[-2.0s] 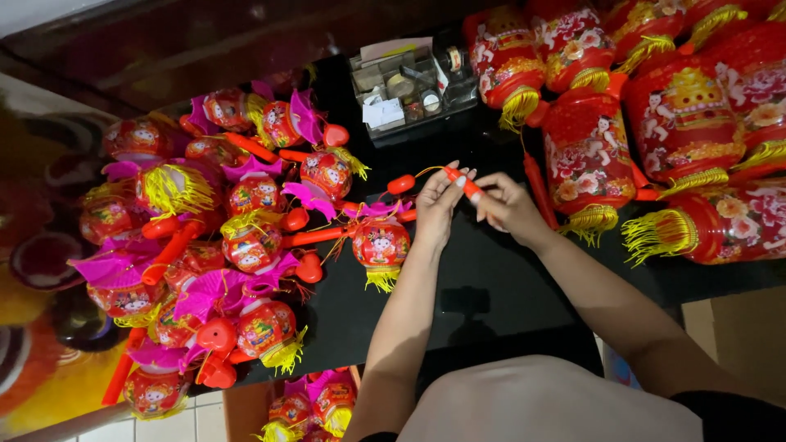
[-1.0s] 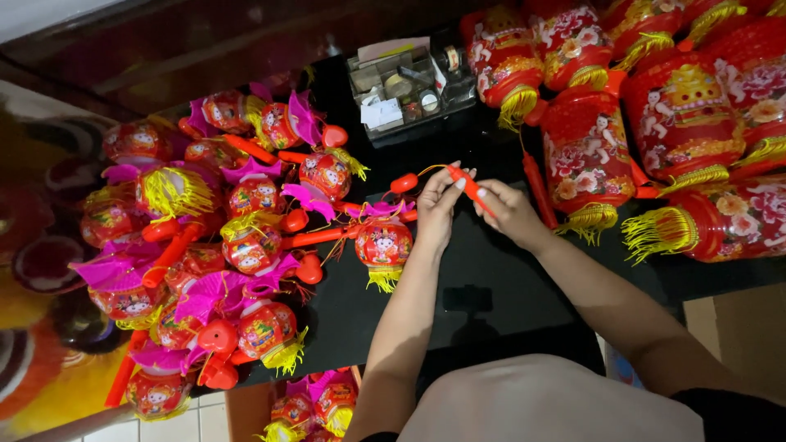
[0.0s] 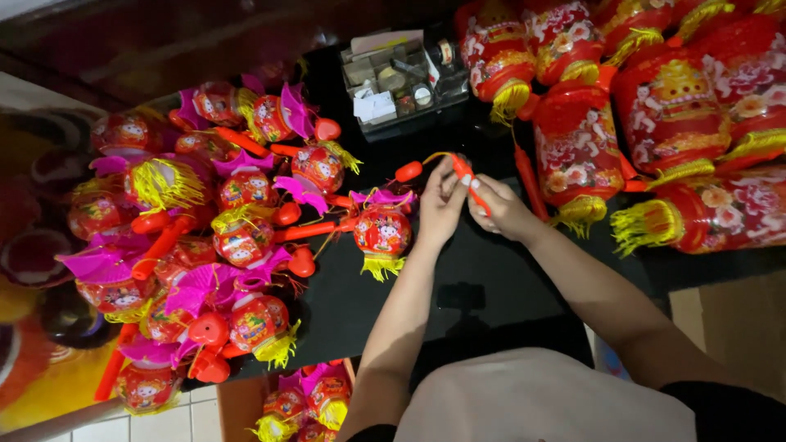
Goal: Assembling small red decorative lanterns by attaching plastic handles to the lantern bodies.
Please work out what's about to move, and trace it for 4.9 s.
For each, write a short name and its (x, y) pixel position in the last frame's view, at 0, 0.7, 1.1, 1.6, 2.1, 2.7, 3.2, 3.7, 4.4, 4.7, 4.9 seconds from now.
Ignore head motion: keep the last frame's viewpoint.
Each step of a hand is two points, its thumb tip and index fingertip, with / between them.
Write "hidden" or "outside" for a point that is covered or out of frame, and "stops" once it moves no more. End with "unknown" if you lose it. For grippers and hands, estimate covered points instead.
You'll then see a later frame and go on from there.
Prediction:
small red lantern with pink top and yellow tassel: (382, 232) (422, 223) (450, 217) (439, 215) (435, 205) (434, 204) (424, 202) (424, 213) (413, 206) (379, 199) (379, 199)
red plastic lantern handle: (470, 184) (489, 199) (484, 200) (482, 206) (476, 198) (473, 192) (477, 187) (475, 200) (470, 198) (474, 182) (481, 177)
left hand: (466, 181)/(450, 159) (427, 209)/(382, 189) (432, 212)/(425, 189) (440, 224)/(422, 176) (441, 224)/(416, 184) (447, 244)/(427, 205) (451, 236)/(418, 188) (428, 214)/(419, 210) (405, 206)/(368, 203) (475, 221)/(455, 204) (466, 185)/(446, 173)
right hand: (474, 182)/(470, 199) (483, 176)/(478, 194) (485, 181)/(474, 192) (477, 184)/(462, 186) (479, 186)/(467, 186) (475, 228)/(464, 207) (472, 196)/(477, 177) (473, 185)/(461, 187) (470, 206)/(456, 183) (479, 178)/(465, 165) (483, 172)/(474, 164)

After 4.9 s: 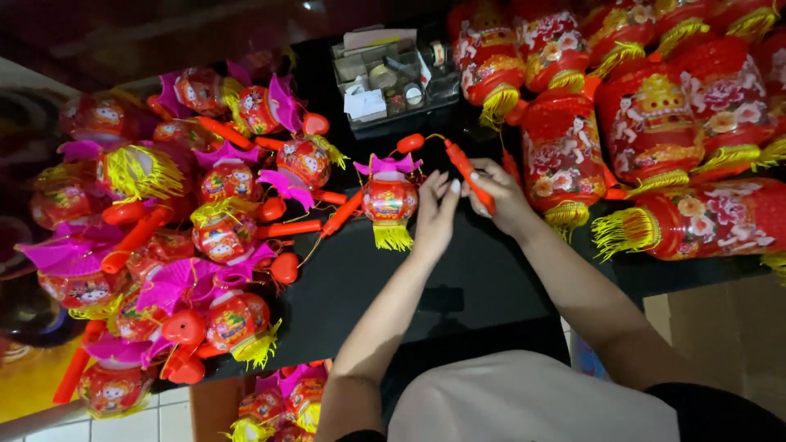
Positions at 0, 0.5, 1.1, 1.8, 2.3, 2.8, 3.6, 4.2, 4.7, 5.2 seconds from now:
red plastic lantern handle: (470, 178) (457, 194) (441, 187) (454, 187) (451, 191) (454, 184) (447, 190) (444, 228) (469, 185) (501, 184)
blue and white batteries: hidden hidden hidden hidden hidden hidden hidden (420, 195) (440, 219) (443, 210)
left hand: (456, 185)/(436, 173) (438, 181)/(444, 168) (410, 175)/(415, 169) (419, 173)/(427, 170) (419, 171)/(427, 171) (423, 175)/(434, 162) (414, 172)/(424, 172) (413, 170)/(428, 168) (449, 184)/(466, 190) (442, 182)/(456, 185)
right hand: (472, 174)/(464, 165) (457, 192)/(450, 197) (454, 191)/(461, 206) (457, 201)/(480, 207) (453, 200)/(472, 196) (464, 191)/(475, 192) (456, 198)/(461, 192) (441, 232)/(432, 220) (469, 172)/(461, 165) (510, 166)/(500, 160)

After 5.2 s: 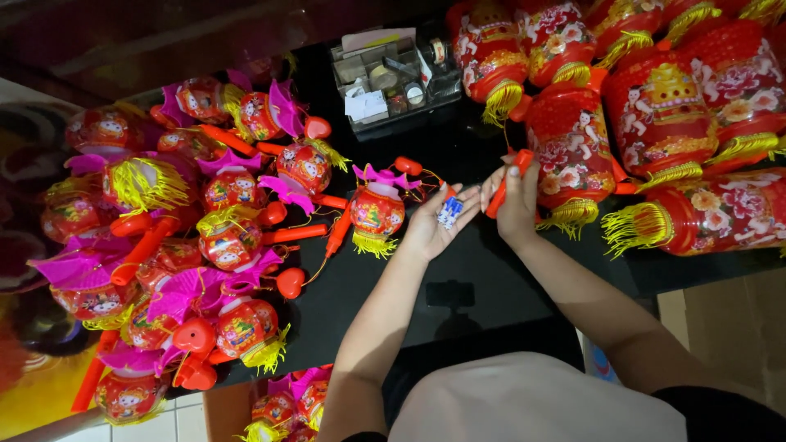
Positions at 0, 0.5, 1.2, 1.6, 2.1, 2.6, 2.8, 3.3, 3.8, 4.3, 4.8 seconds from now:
red plastic lantern handle: (508, 184) (458, 198) (461, 183) (470, 182) (480, 184) (460, 210) (459, 210) (456, 206) (459, 204) (457, 199) (456, 195)
blue and white batteries: (450, 212) (445, 199) (454, 192) (458, 188) (460, 180) stops
left hand: (448, 184)/(462, 186) (435, 180)/(446, 177) (421, 177)/(434, 173) (430, 180)/(437, 167) (443, 185)/(442, 179) (422, 178)/(426, 175) (423, 180)/(427, 174) (423, 179)/(427, 173) (428, 182)/(429, 172) (426, 182)/(424, 168) (429, 184)/(423, 163)
right hand: (517, 166)/(506, 160) (442, 214)/(449, 191) (453, 194)/(456, 169) (454, 195)/(464, 172) (469, 187)/(478, 177) (463, 208)/(464, 217) (465, 209)/(463, 216) (463, 210)/(460, 215) (463, 210)/(465, 206) (459, 209)/(466, 202) (464, 206)/(457, 190)

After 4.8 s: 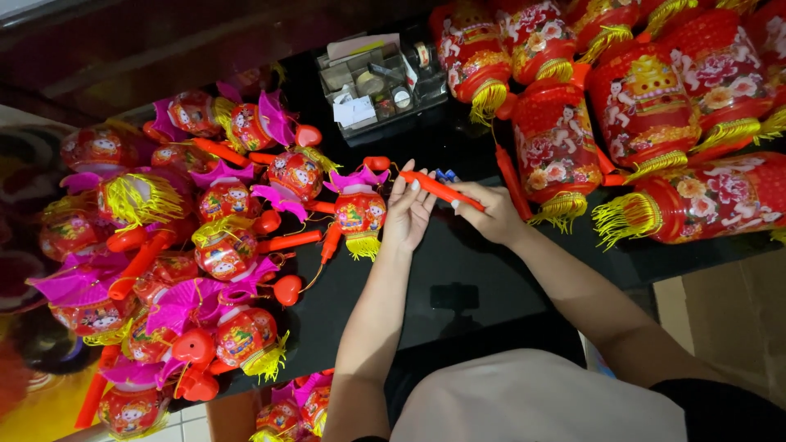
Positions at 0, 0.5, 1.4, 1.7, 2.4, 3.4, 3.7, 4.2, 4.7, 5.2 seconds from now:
small red lantern with pink top and yellow tassel: (360, 211) (360, 211) (360, 211) (360, 211) (360, 211) (360, 211) (360, 211) (360, 211) (364, 216) (386, 222)
red plastic lantern handle: (446, 193) (440, 194) (445, 195) (443, 194) (451, 200) (451, 204) (447, 198) (452, 207) (467, 195) (462, 215)
left hand: (419, 183)/(413, 163) (416, 182)/(415, 165) (424, 183)/(419, 167) (426, 184)/(419, 168) (429, 187)/(423, 168) (431, 192)/(428, 174) (437, 190)/(431, 176) (437, 192)/(432, 177) (422, 214)/(417, 204) (412, 235)/(371, 210)
right hand: (454, 203)/(446, 188) (444, 206)/(445, 193) (443, 204)/(448, 192) (446, 203)/(445, 196) (456, 191)/(442, 195) (450, 192)/(447, 217) (442, 210)/(442, 194) (450, 206)/(445, 205) (463, 198)/(455, 192) (464, 211)/(447, 204)

